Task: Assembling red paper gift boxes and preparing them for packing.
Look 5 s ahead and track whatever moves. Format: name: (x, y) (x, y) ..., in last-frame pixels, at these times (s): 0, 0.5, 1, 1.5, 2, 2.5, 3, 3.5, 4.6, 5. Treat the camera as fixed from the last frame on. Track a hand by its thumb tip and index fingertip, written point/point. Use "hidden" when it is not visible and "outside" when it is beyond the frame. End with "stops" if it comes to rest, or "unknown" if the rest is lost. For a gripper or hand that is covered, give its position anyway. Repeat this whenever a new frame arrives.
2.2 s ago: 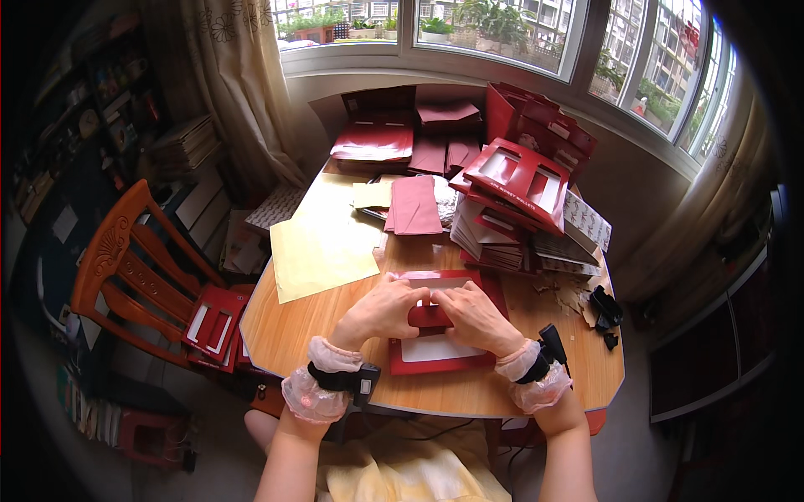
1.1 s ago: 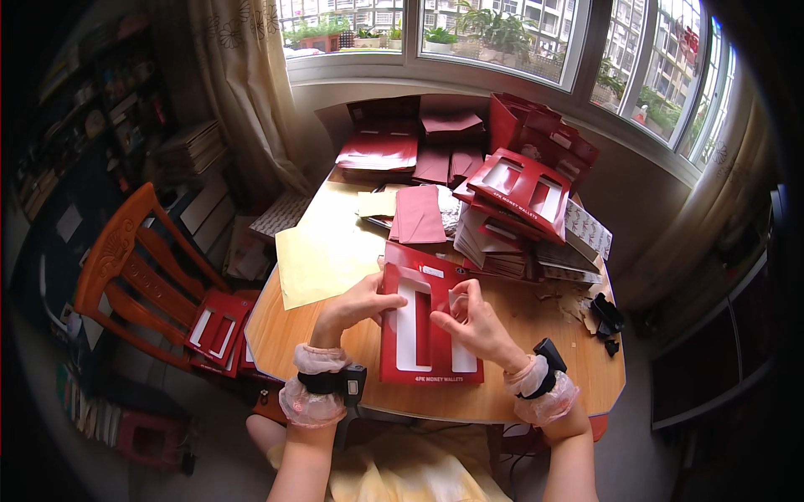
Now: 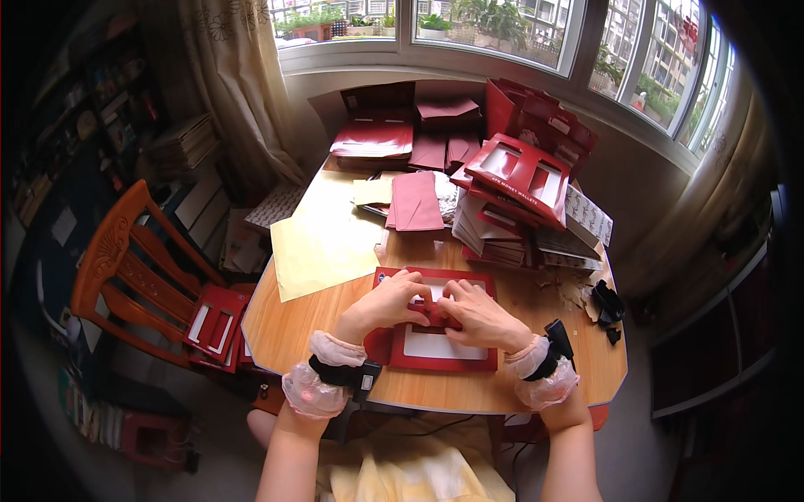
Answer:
red two-window paper gift box: (433, 319) (434, 320) (434, 318) (433, 308) (439, 310) (438, 299) (450, 282) (450, 287) (446, 303) (441, 306)
left hand: (426, 321)/(424, 305) (425, 318)/(424, 306) (424, 315)/(424, 306) (399, 254)/(396, 254) (421, 285)/(400, 260) (417, 283)/(411, 265) (416, 271)/(412, 258) (423, 280)/(414, 264) (428, 288)/(416, 241) (424, 281)/(404, 247)
right hand: (449, 328)/(448, 315) (433, 328)/(437, 320) (435, 330)/(437, 318) (445, 315)/(444, 290) (441, 313)/(444, 293) (464, 280)/(469, 269) (477, 273)/(480, 264) (476, 270)/(479, 274) (476, 267)/(472, 262) (470, 271)/(467, 264)

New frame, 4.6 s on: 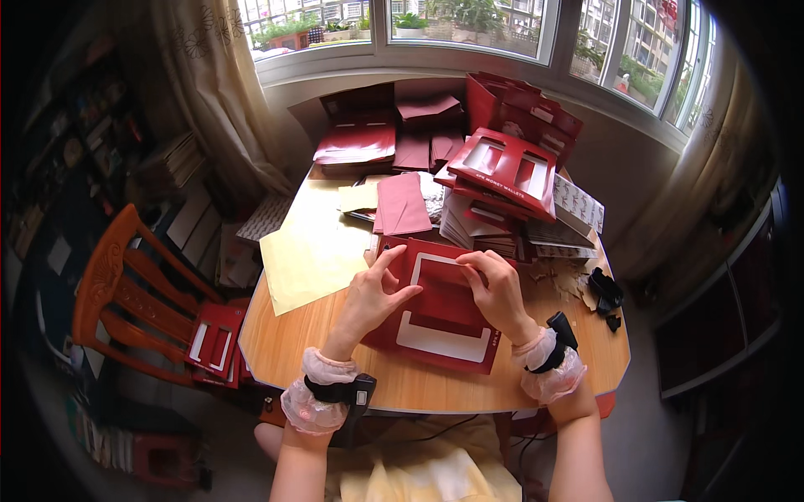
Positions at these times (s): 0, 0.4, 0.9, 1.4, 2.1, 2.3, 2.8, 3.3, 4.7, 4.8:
red two-window paper gift box: (438, 305) (434, 309) (428, 322) (414, 312) (405, 307) (405, 307) (404, 311) (405, 319) (407, 326) (408, 327)
left hand: (420, 292)/(403, 245) (415, 284)/(393, 251) (421, 291)/(416, 282) (399, 271)/(395, 269) (393, 277)/(392, 271) (395, 280)/(391, 271) (393, 289)/(387, 278) (409, 310)/(409, 298) (418, 333)/(422, 314) (418, 332)/(422, 314)
right hand: (466, 267)/(462, 262) (460, 271)/(457, 264) (449, 282)/(446, 276) (450, 288)/(453, 282) (442, 323)/(446, 324) (441, 320)/(444, 321) (441, 338)/(445, 335) (440, 342)/(437, 333) (441, 349)/(439, 345) (442, 352)/(440, 347)

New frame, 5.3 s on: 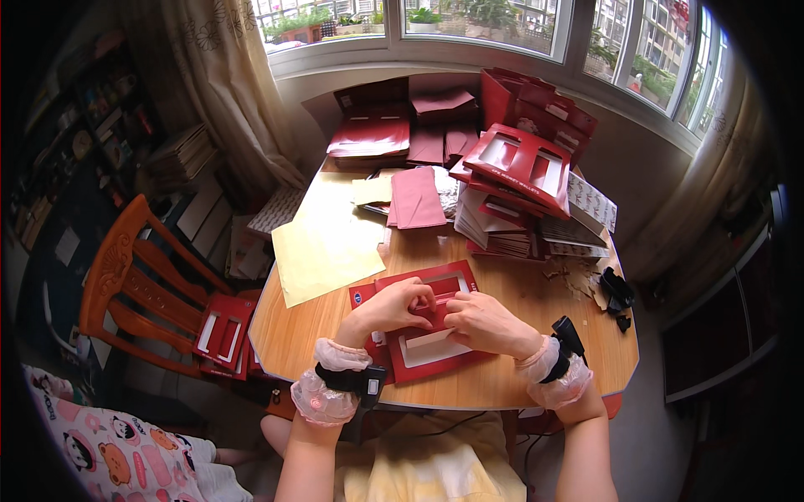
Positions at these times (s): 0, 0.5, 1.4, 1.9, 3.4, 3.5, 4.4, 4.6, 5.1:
left hand: (429, 328)/(431, 309) (426, 323)/(429, 310) (429, 341)/(419, 320) (429, 337)/(420, 320) (419, 330)/(420, 317) (419, 330)/(420, 317) (421, 343)/(441, 327) (422, 344)/(440, 328) (422, 331)/(418, 323)
right hand: (454, 338)/(456, 329) (449, 331)/(457, 318) (451, 329)/(455, 316) (452, 329)/(455, 316) (457, 318)/(455, 312) (457, 319)/(456, 312) (460, 327)/(455, 322) (458, 328)/(453, 321) (453, 325)/(446, 318)

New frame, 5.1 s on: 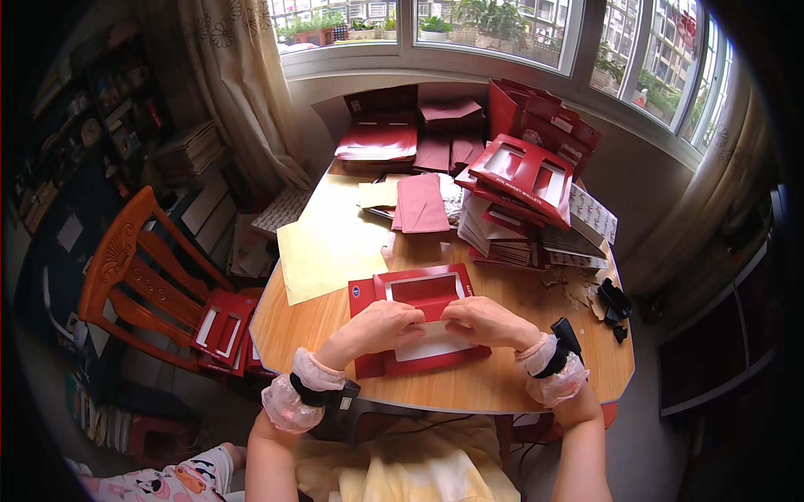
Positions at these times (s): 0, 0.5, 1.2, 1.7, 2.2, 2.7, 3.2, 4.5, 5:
left hand: (421, 334)/(417, 326) (415, 326)/(415, 313) (426, 320)/(420, 306) (413, 321)/(413, 312) (410, 330)/(437, 318) (423, 338)/(439, 326) (421, 327)/(414, 310) (412, 328)/(427, 321) (409, 329)/(424, 322)
right hand: (452, 330)/(446, 323) (451, 318)/(447, 308) (449, 316)/(444, 305) (454, 315)/(451, 305) (458, 320)/(455, 316) (456, 326)/(455, 322) (438, 322)/(439, 317) (474, 321)/(449, 323) (481, 319)/(461, 321)

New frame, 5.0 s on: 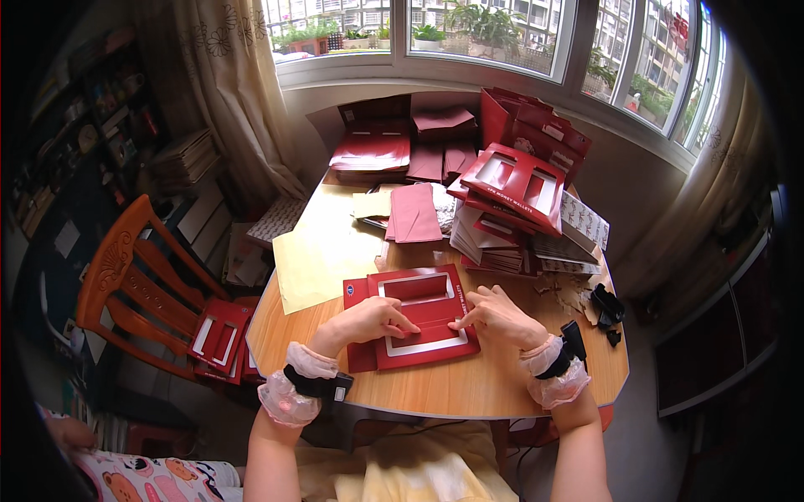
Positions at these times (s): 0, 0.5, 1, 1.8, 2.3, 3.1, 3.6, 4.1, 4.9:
red two-window paper gift box: (410, 316) (409, 315) (406, 316) (400, 338) (398, 334) (415, 262) (419, 266) (420, 275) (416, 276)
left hand: (403, 336)/(418, 329) (400, 334)/(416, 323) (351, 291)/(344, 288) (369, 322)/(359, 301) (381, 297)/(397, 284) (344, 256)/(341, 255) (351, 268)/(346, 256) (349, 273)/(350, 261) (348, 272)/(357, 263)
right hand: (475, 325)/(455, 327) (468, 320)/(453, 326) (460, 304)/(449, 300) (460, 337)/(456, 325) (451, 293)/(452, 277) (466, 279)/(469, 260) (460, 292)/(476, 250) (478, 280)/(477, 257) (484, 277)/(475, 257)

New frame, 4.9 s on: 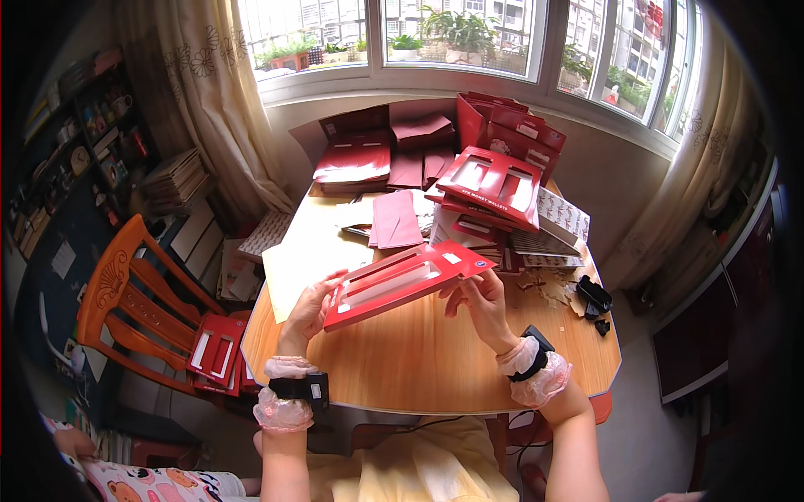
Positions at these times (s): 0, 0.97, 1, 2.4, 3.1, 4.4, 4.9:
red two-window paper gift box: (400, 280) (397, 267) (398, 266) (408, 292) (425, 300) (411, 333) (409, 330)
left hand: (336, 280)/(345, 271) (329, 276)/(328, 256) (329, 275)/(327, 253) (338, 283)/(348, 264) (344, 291)/(361, 273) (366, 297)/(367, 290) (363, 295)/(367, 291)
right hand: (464, 276)/(455, 258) (482, 266)/(456, 255) (481, 266)/(457, 256) (499, 257)/(478, 249) (468, 280)/(461, 257) (441, 365)/(442, 347) (433, 330)/(436, 324)

